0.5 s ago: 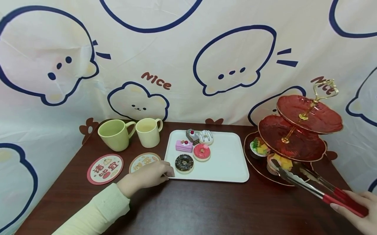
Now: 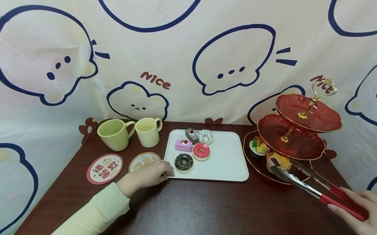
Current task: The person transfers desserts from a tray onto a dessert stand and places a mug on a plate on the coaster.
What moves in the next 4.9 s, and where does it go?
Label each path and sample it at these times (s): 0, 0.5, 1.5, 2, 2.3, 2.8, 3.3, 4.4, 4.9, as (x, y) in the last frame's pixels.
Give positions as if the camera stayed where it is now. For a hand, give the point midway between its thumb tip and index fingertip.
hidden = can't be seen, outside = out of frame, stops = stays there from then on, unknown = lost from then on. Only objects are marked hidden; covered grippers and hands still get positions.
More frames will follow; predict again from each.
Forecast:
metal tongs with red handles: hidden (303, 192) (260, 170) (241, 165) (233, 162) (228, 161) (226, 161) (228, 161) (230, 162)

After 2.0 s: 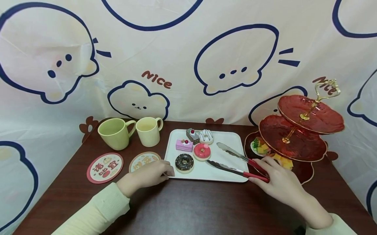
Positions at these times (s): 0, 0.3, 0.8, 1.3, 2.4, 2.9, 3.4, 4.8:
metal tongs with red handles: (242, 166) (234, 163) (229, 161) (226, 161) (228, 162) (231, 163) (241, 157) (303, 148)
pink frosted donut: (202, 151) (202, 151) (202, 151) (202, 151) (204, 153) (204, 152) (210, 143) (269, 126)
right hand: (248, 170) (240, 167) (234, 166) (231, 166) (233, 165) (237, 167) (248, 163) (310, 154)

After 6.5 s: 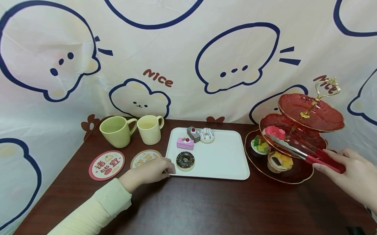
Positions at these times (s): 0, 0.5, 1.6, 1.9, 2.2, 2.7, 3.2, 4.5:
metal tongs with red handles: (307, 150) (307, 150) (270, 149) (250, 153) (233, 160) (221, 165) (213, 167) (210, 165)
right hand: (316, 157) (317, 155) (279, 158) (257, 160) (241, 164) (226, 169) (218, 172) (215, 168)

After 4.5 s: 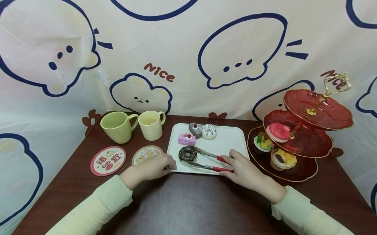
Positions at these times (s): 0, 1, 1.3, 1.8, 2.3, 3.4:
metal tongs with red handles: (212, 163) (214, 162) (215, 162) (222, 161) (231, 159) (270, 154)
chocolate sprinkle donut: (187, 154) (189, 155) (190, 154) (196, 151) (204, 147) (236, 136)
right hand: (217, 166) (220, 164) (222, 164) (229, 164) (238, 163) (281, 164)

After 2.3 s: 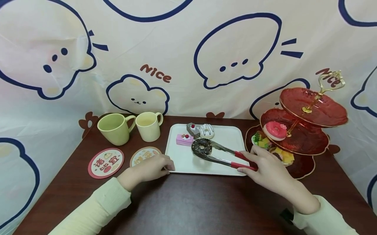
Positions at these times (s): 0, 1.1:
metal tongs with red handles: (229, 158) (267, 152)
chocolate sprinkle donut: (201, 147) (233, 136)
right hand: (236, 162) (278, 162)

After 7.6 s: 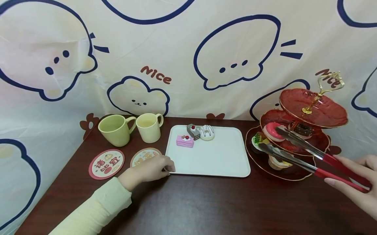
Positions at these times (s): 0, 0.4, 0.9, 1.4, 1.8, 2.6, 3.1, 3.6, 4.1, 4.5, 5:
metal tongs with red handles: (317, 163) (282, 152) (242, 149) (234, 145) (231, 142) (224, 140) (224, 141) (228, 144) (230, 145) (233, 146) (235, 150)
right hand: (325, 165) (292, 162) (252, 156) (239, 151) (235, 148) (228, 147) (228, 147) (233, 149) (235, 149) (238, 152) (241, 155)

